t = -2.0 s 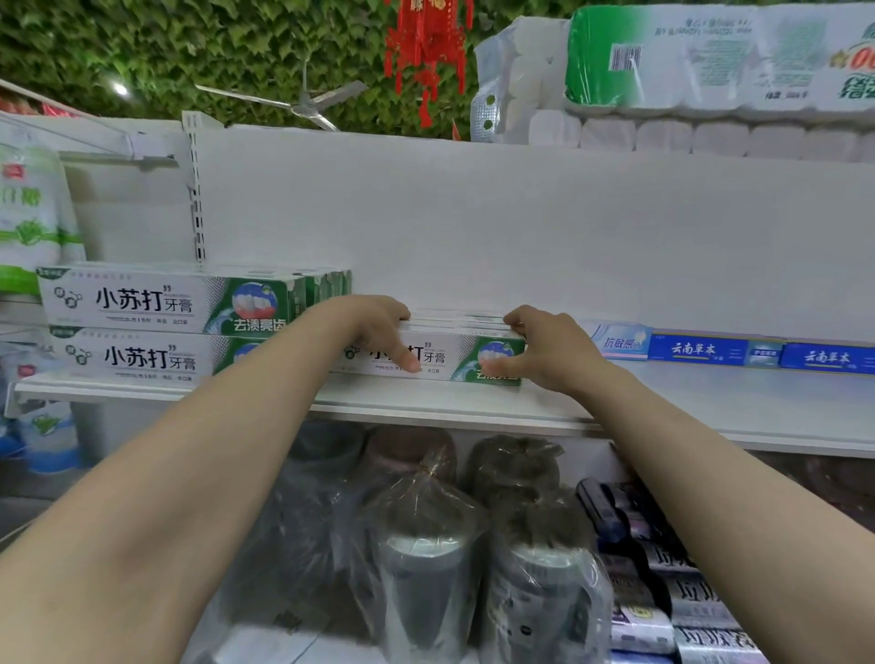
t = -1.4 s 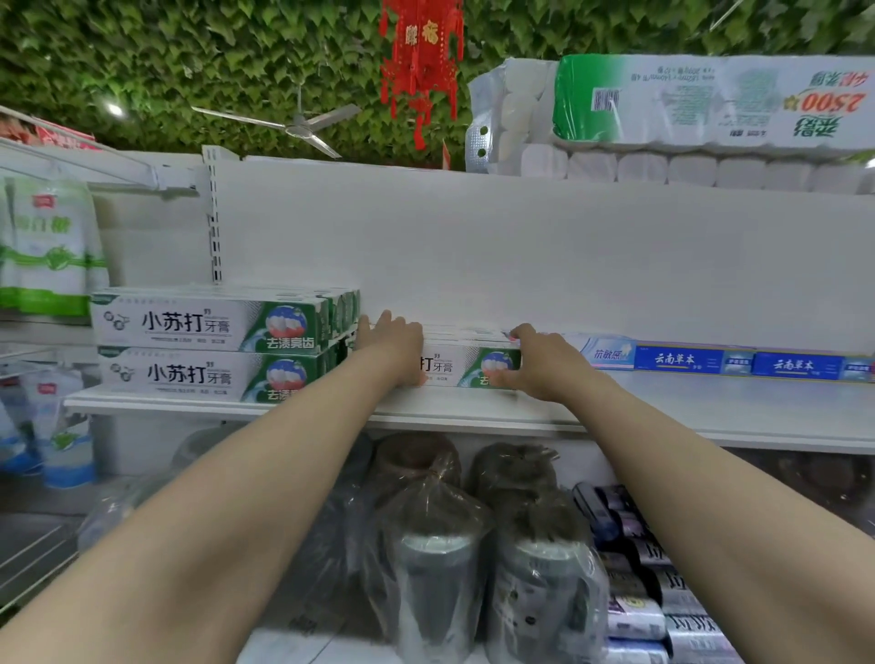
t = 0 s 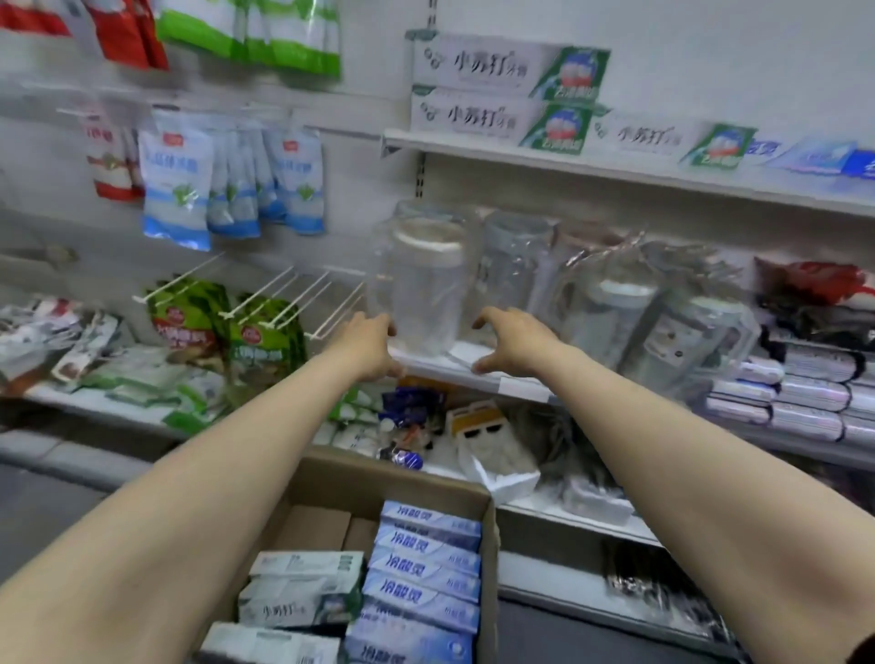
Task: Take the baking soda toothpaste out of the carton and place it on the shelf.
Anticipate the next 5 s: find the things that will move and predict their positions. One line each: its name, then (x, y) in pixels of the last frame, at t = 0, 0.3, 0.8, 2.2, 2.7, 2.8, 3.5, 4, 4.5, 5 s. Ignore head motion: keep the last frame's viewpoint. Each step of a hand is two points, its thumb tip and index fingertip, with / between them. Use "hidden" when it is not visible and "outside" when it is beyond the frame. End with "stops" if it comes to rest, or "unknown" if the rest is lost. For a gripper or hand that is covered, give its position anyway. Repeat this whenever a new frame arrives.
white and green baking soda toothpaste box: (298, 601) (298, 601) (298, 601) (331, 577) (347, 540) (353, 537) (368, 545) (406, 492) (697, 192) outside
white and green baking soda toothpaste box: (271, 646) (271, 646) (271, 646) (294, 635) (291, 645) (295, 637) (295, 638) (322, 552) (514, 283) (688, 136)
left hand: (407, 372)/(392, 333) (340, 450)/(322, 422) (309, 614)/(302, 615) (311, 605)/(303, 608) (263, 655)/(285, 617) (269, 648)/(281, 613) (299, 634)/(301, 607) (329, 565)/(328, 544) (528, 300)/(504, 283) (688, 153)/(673, 114)
right hand: (471, 368)/(477, 325) (408, 439)/(409, 404) (350, 568)/(358, 546) (371, 584)/(362, 584) (381, 581)/(366, 574) (384, 582)/(370, 573) (394, 595)/(381, 585) (429, 560)/(416, 542) (676, 294)/(665, 265) (857, 140)/(869, 128)

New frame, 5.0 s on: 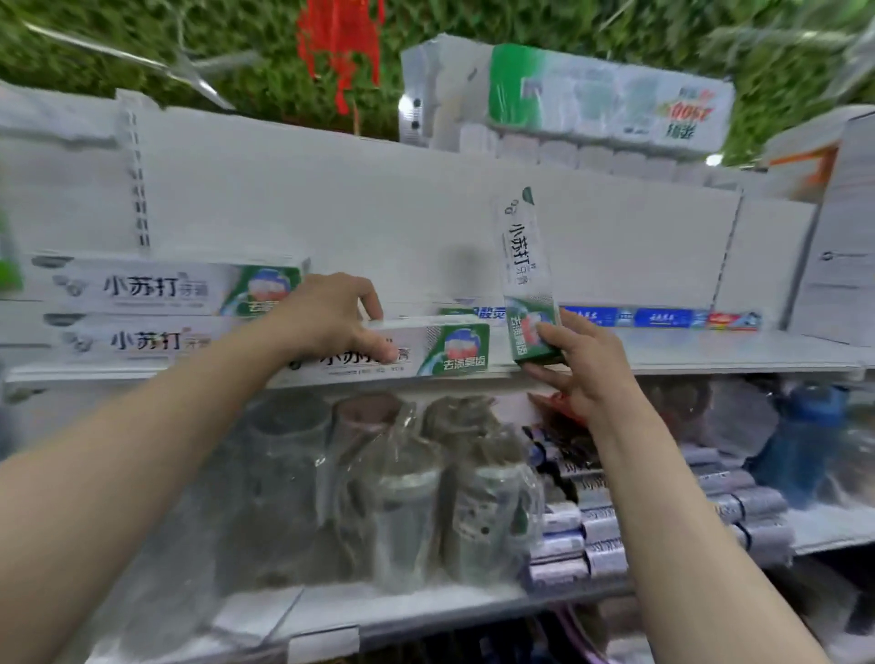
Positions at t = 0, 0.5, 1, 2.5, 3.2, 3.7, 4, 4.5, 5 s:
white and green baking soda toothpaste box: (528, 277) (534, 263) (548, 268) (402, 341) (389, 345) (372, 362) (372, 362) hidden hidden
white and green baking soda toothpaste box: (380, 352) (407, 338) (404, 332) hidden hidden hidden hidden hidden hidden
left hand: (396, 359)/(376, 320) (435, 343)/(418, 312) (418, 335)/(403, 303) (393, 355)/(381, 306) (350, 381)/(332, 303) outside/(108, 605) outside outside outside
right hand: (531, 328)/(540, 313) (523, 333)/(524, 318) (542, 338)/(540, 320) (463, 355)/(456, 312) (432, 377)/(455, 324) outside/(255, 575) outside outside outside

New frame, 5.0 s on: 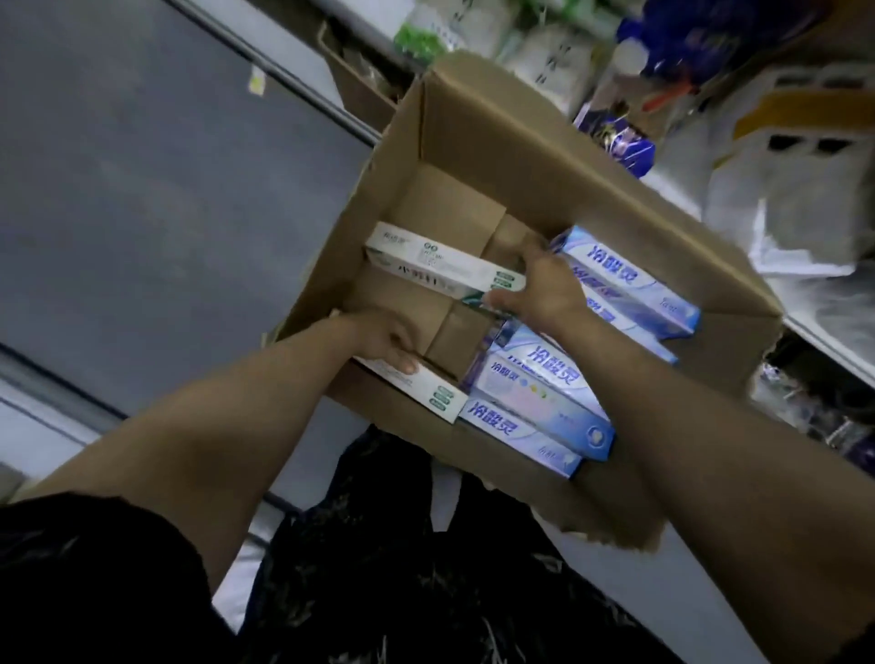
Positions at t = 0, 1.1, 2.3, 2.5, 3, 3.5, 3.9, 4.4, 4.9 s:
white and green baking soda toothpaste box: (444, 267) (502, 285) (571, 306) (565, 304) (571, 290) (674, 290) outside hidden hidden
white and green baking soda toothpaste box: (406, 379) (403, 371) (392, 331) (386, 314) (384, 299) (410, 282) (629, 331) hidden hidden
left hand: (404, 375)/(400, 355) (434, 357)/(397, 340) (390, 350)/(397, 322) (386, 338)/(392, 310) (389, 324)/(389, 298) (416, 315)/(416, 278) (653, 417)/(587, 297) unknown
right hand: (484, 304)/(512, 267) (510, 348)/(500, 339) (566, 384)/(548, 362) (561, 382)/(544, 360) (574, 371)/(555, 348) (659, 399)/(623, 353) (816, 467)/(817, 406) unknown

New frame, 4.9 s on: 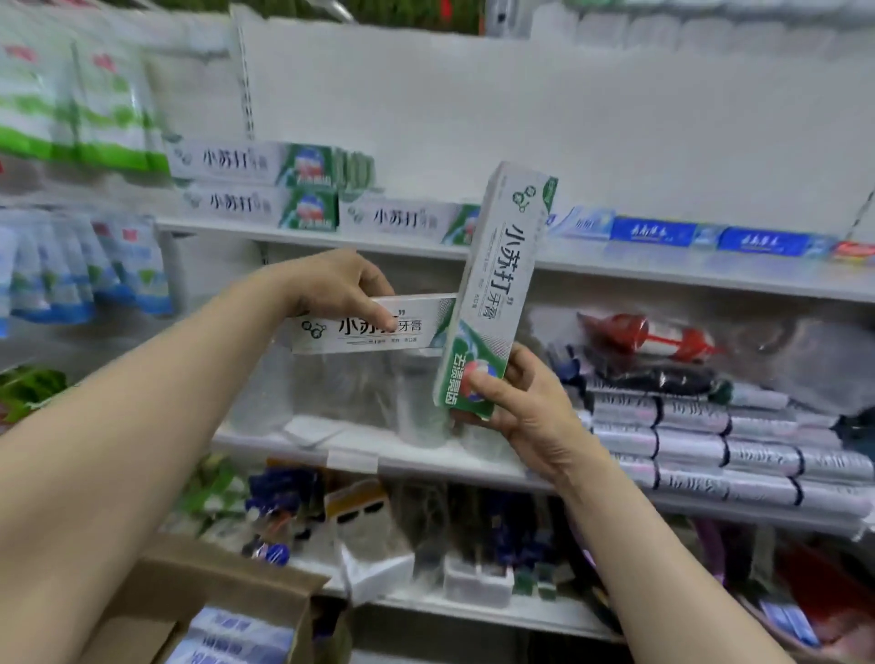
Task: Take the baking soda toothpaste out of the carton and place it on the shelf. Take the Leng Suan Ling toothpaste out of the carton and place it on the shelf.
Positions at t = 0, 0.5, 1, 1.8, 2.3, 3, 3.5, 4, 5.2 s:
white and green baking soda toothpaste box: (496, 289) (579, 110) (560, 121) (433, 149) (424, 177) stops
white and green baking soda toothpaste box: (376, 323) (433, 154) (435, 172) (424, 181) hidden hidden hidden hidden hidden
blue Leng Suan Ling toothpaste box: (230, 653) (230, 653) (230, 653) (230, 653) (230, 653) (230, 653) (230, 653) (230, 653) outside
left hand: (395, 331)/(394, 310) (437, 165)/(431, 136) (438, 178)/(435, 155) (395, 24)/(393, 53) (366, 84)/(359, 96) (303, 300)/(283, 247) (195, 534)/(182, 480) outside outside
right hand: (472, 380)/(473, 348) (534, 210)/(540, 183) (525, 212)/(535, 191) (488, 178)/(487, 145) (481, 161)/(489, 111) (387, 309)/(387, 247) (263, 518)/(272, 460) outside/(231, 634) outside

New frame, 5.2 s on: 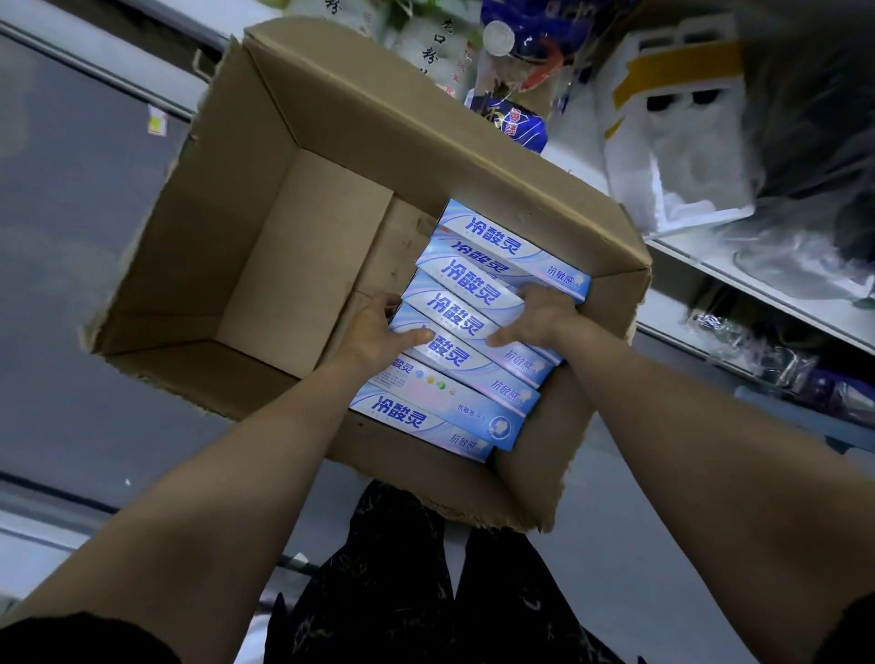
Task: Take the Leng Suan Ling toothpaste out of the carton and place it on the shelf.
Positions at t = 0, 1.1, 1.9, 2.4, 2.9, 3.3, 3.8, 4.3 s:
blue Leng Suan Ling toothpaste box: (489, 292) (569, 276) (592, 313) (817, 350) hidden hidden hidden hidden
blue Leng Suan Ling toothpaste box: (463, 360) (470, 368) (472, 354) (483, 371) outside hidden hidden hidden
left hand: (432, 334)/(403, 302) (446, 400)/(451, 344) (458, 379)/(466, 326) (497, 378)/(454, 353) outside unknown
right hand: (482, 339)/(507, 299) (569, 327)/(577, 306) (589, 366)/(573, 343) (753, 392)/(726, 361) outside unknown

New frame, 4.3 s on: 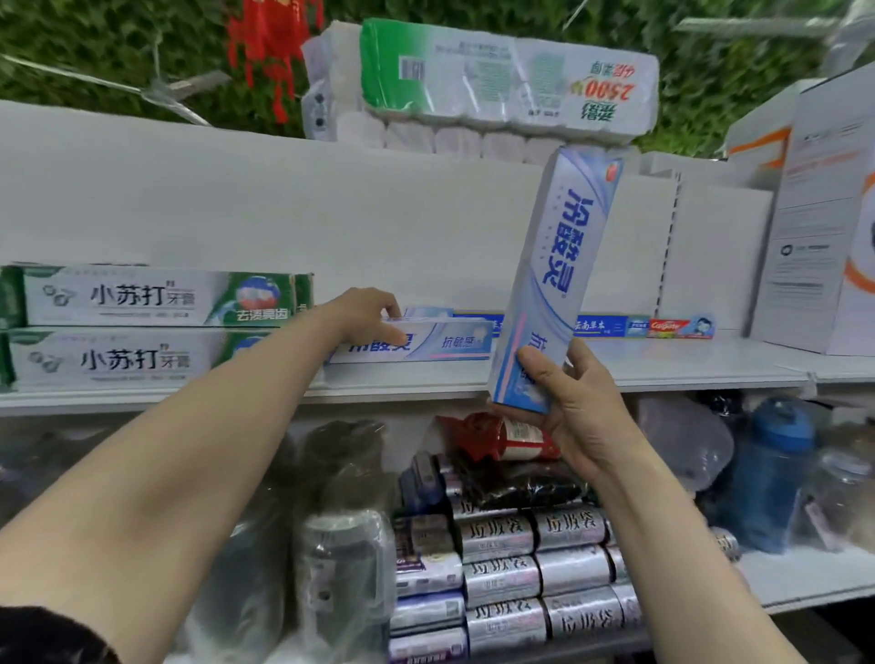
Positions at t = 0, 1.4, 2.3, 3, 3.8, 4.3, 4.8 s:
blue Leng Suan Ling toothpaste box: (555, 279) (400, 337) (392, 327) (420, 355) hidden hidden hidden
blue Leng Suan Ling toothpaste box: (410, 340) (411, 311) hidden hidden hidden hidden hidden
left hand: (406, 340)/(396, 318) (393, 353)/(381, 319) (401, 339)/(377, 310) (220, 614)/(147, 536) outside outside outside
right hand: (523, 357)/(522, 331) (449, 351)/(453, 316) (459, 349)/(471, 305) (384, 591)/(372, 478) outside outside outside

